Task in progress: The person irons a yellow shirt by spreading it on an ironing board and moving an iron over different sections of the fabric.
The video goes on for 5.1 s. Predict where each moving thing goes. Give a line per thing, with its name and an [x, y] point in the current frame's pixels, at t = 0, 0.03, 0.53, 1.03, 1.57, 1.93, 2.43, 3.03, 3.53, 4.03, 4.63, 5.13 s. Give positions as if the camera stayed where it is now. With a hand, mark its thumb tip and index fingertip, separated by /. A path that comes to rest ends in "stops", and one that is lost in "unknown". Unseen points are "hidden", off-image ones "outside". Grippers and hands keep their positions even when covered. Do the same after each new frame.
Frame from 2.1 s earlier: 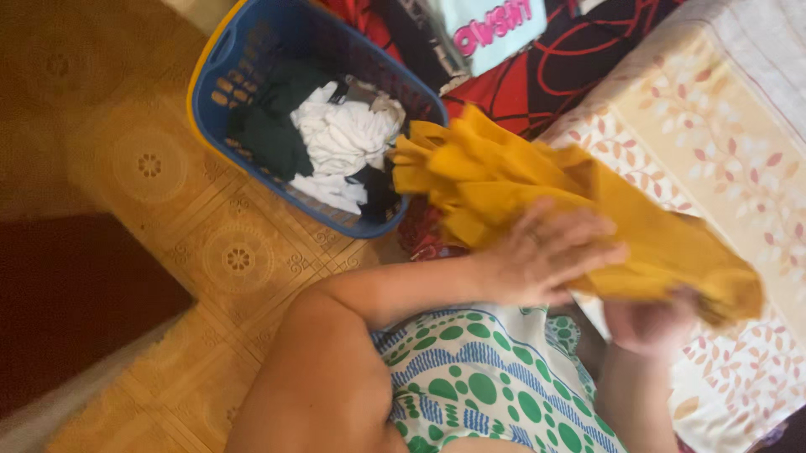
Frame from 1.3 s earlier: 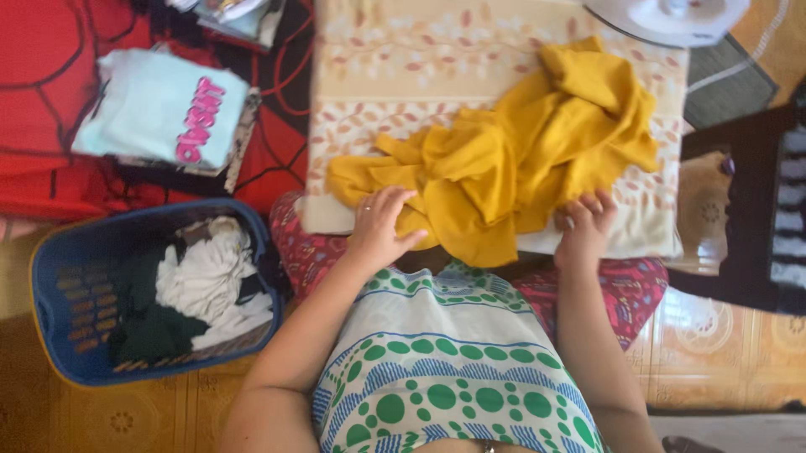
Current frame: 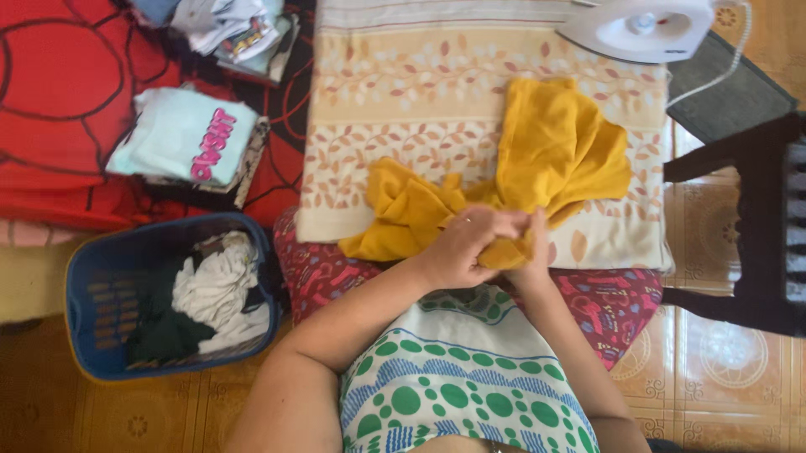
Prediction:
yellow shirt: [504, 182] [507, 182] [562, 240] [518, 230] [487, 159] [485, 157] [481, 148] [547, 78] [476, 139] [475, 145] [452, 154] [457, 147]
left hand: [503, 263]/[508, 229] [505, 267]/[508, 225] [430, 244]/[441, 215] [318, 168]/[318, 136] [387, 210]/[355, 177] [378, 215]/[373, 201] [373, 132]/[391, 131] [351, 55]/[368, 41] [353, 211]/[349, 198] [384, 132]/[367, 121] [415, 133]/[412, 113] [535, 99]/[535, 58]
right hand: [511, 226]/[515, 207] [511, 226]/[513, 209] [688, 232]/[686, 218] outside [553, 227]/[588, 202] [541, 262]/[558, 231] [586, 176]/[581, 169] [763, 103]/outside [560, 241]/[568, 223] [571, 207]/[571, 188] [569, 155]/[588, 142] [578, 161]/[596, 147]

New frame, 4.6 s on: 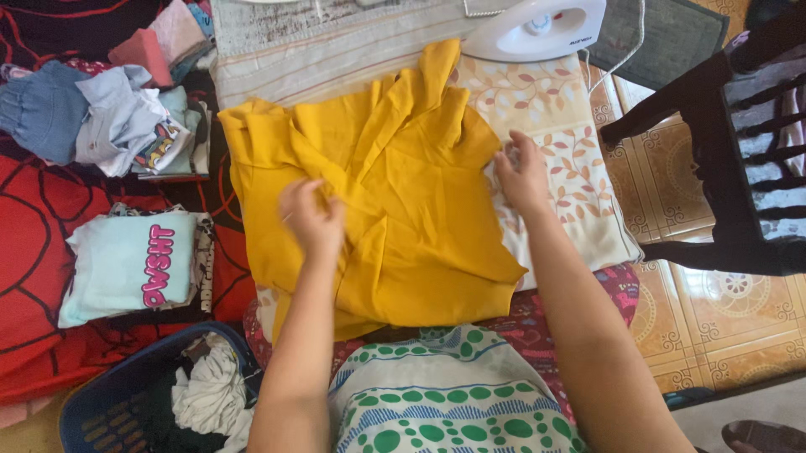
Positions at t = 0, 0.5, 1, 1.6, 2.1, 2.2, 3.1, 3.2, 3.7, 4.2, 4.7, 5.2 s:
yellow shirt: [378, 201] [384, 187] [377, 193] [380, 189] [379, 178] [376, 178] [382, 183] [383, 182] [375, 186] stops
white electric iron: [539, 28] [539, 28] [539, 28] [539, 28] [539, 28] [539, 28] [539, 28] [539, 28] [544, 7] [527, 42] [497, 151] [477, 124]
left hand: [331, 198]/[318, 183] [446, 106]/[429, 66] [425, 82]/[414, 78] [503, 76]/[484, 74] [511, 55]/[514, 26] [482, 59]/[482, 31] [418, 142]/[403, 110] [419, 141]/[403, 110] [420, 144]/[406, 114] [420, 143]/[408, 117] stops
right hand: [498, 155]/[512, 134] [512, 153]/[524, 133] [508, 145]/[503, 133] [501, 147]/[508, 130] [504, 144]/[512, 129] [503, 144]/[512, 129] [512, 163]/[514, 130] [505, 171]/[506, 142] [529, 46]/[529, 12] [529, 52]/[546, 25] [501, 153]/[497, 125] [487, 125]/[475, 98]

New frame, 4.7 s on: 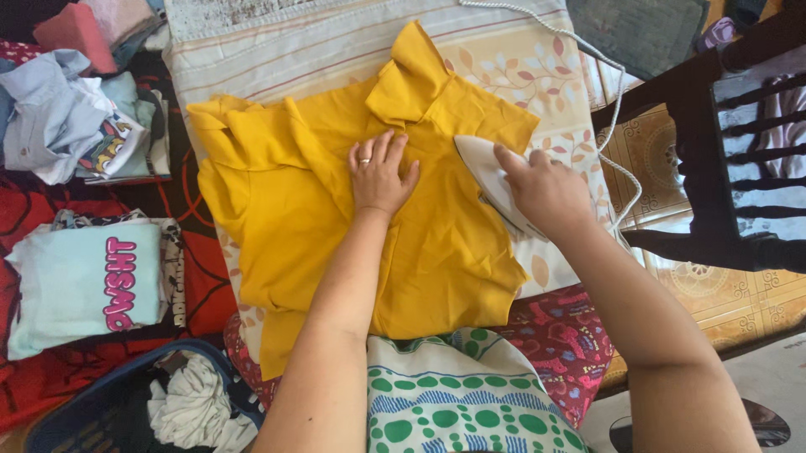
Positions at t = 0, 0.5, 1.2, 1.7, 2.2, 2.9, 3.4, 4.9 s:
white electric iron: [504, 182] [482, 152] [507, 185] [472, 136] [509, 183] [490, 157] [486, 132] [527, 179]
right hand: [505, 180]/[501, 148] [489, 147]/[476, 116] [507, 179]/[500, 154] [466, 124]/[463, 99] [505, 176]/[504, 149] [487, 150]/[487, 123] [480, 120]/[483, 91] [527, 168]/[538, 139]

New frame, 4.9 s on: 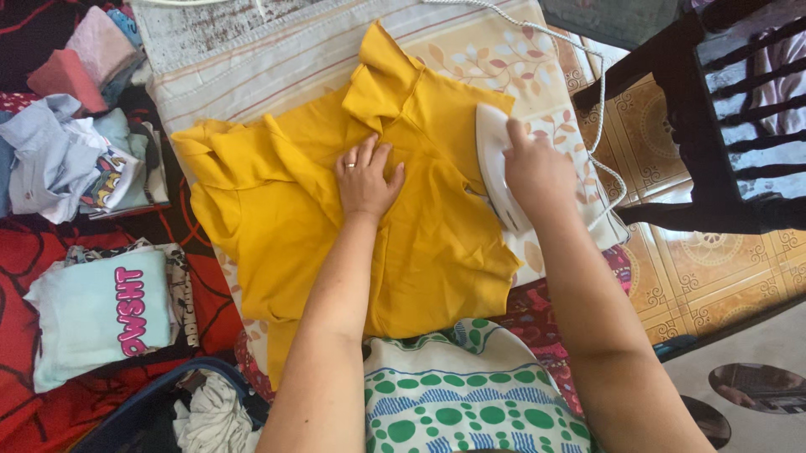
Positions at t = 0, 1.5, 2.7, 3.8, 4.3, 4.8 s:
yellow shirt: [355, 211] [355, 211] [355, 211] [355, 211] [365, 203] [396, 205]
white electric iron: [506, 166] [480, 145] [461, 141] [480, 21] [499, 18] [499, 18]
left hand: [401, 165]/[387, 146] [400, 161]/[388, 142] [397, 162]/[387, 143] [395, 162]/[385, 143] [402, 157]/[390, 134] [300, 187]/[266, 169]
right hand: [506, 155]/[515, 125] [478, 136]/[482, 105] [456, 135]/[446, 106] [465, 23]/[453, 5] [472, 165]/[468, 152] [542, 139]/[542, 130]

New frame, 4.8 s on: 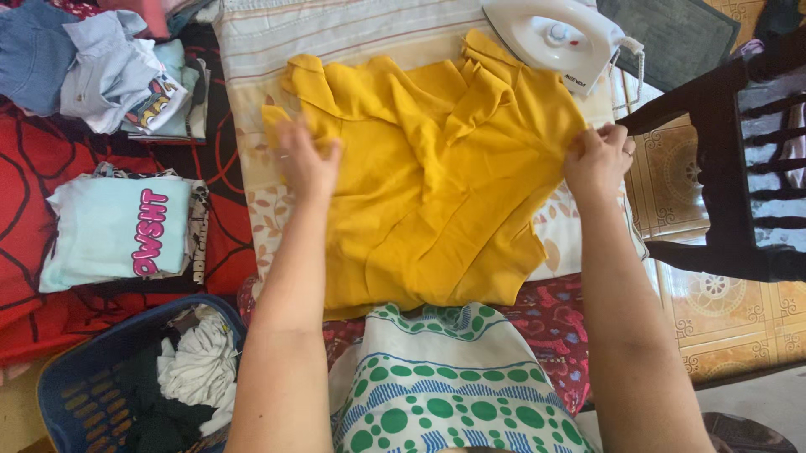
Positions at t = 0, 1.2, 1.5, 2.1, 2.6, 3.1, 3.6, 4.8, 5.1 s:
yellow shirt: [428, 182] [422, 156] [414, 161] [417, 165] [415, 152] [416, 153] stops
white electric iron: [557, 38] [557, 38] [557, 38] [557, 38] [557, 38] [557, 38] [598, 18] [492, 188] [483, 185]
left hand: [344, 143]/[319, 118] [397, 182]/[378, 156] [400, 179]/[379, 157] [393, 172]/[370, 151] [391, 171]/[369, 149] [394, 171]/[372, 151] [396, 176]/[377, 155] [377, 216]/[362, 220] [378, 191]/[362, 189]
right hand: [576, 152]/[578, 144] [560, 179]/[553, 159] [527, 119]/[525, 107] [484, 35]/[480, 12] [329, 86]/[331, 38] [474, 0]/outside [611, 25]/outside [495, 181]/[493, 154] [482, 180]/[478, 158]

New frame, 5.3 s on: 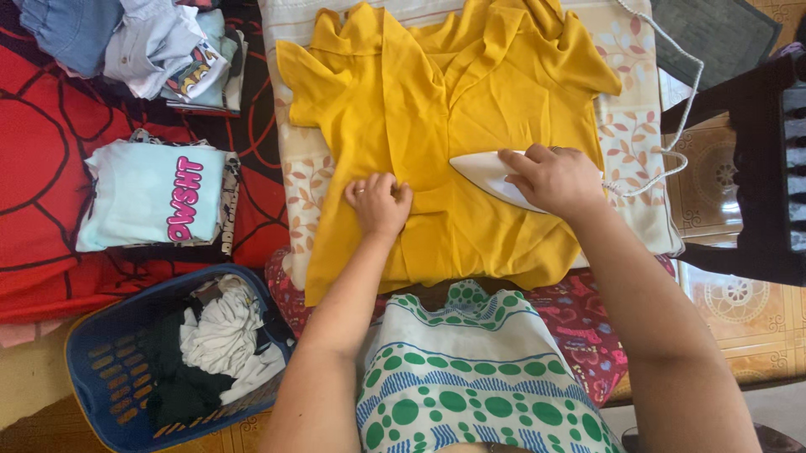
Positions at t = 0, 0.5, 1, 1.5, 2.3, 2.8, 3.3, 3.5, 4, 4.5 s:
white electric iron: [510, 179] [472, 163] [424, 105] [421, 126] [482, 212] [482, 203] [442, 124] [423, 102] [422, 114] [434, 164]
right hand: [509, 178]/[506, 153] [465, 158]/[455, 136] [421, 92]/[409, 55] [421, 111]/[409, 79] [484, 208]/[467, 181] [484, 198]/[474, 169] [440, 107]/[436, 78] [423, 81]/[417, 56] [422, 91]/[406, 65] [435, 150]/[418, 121]

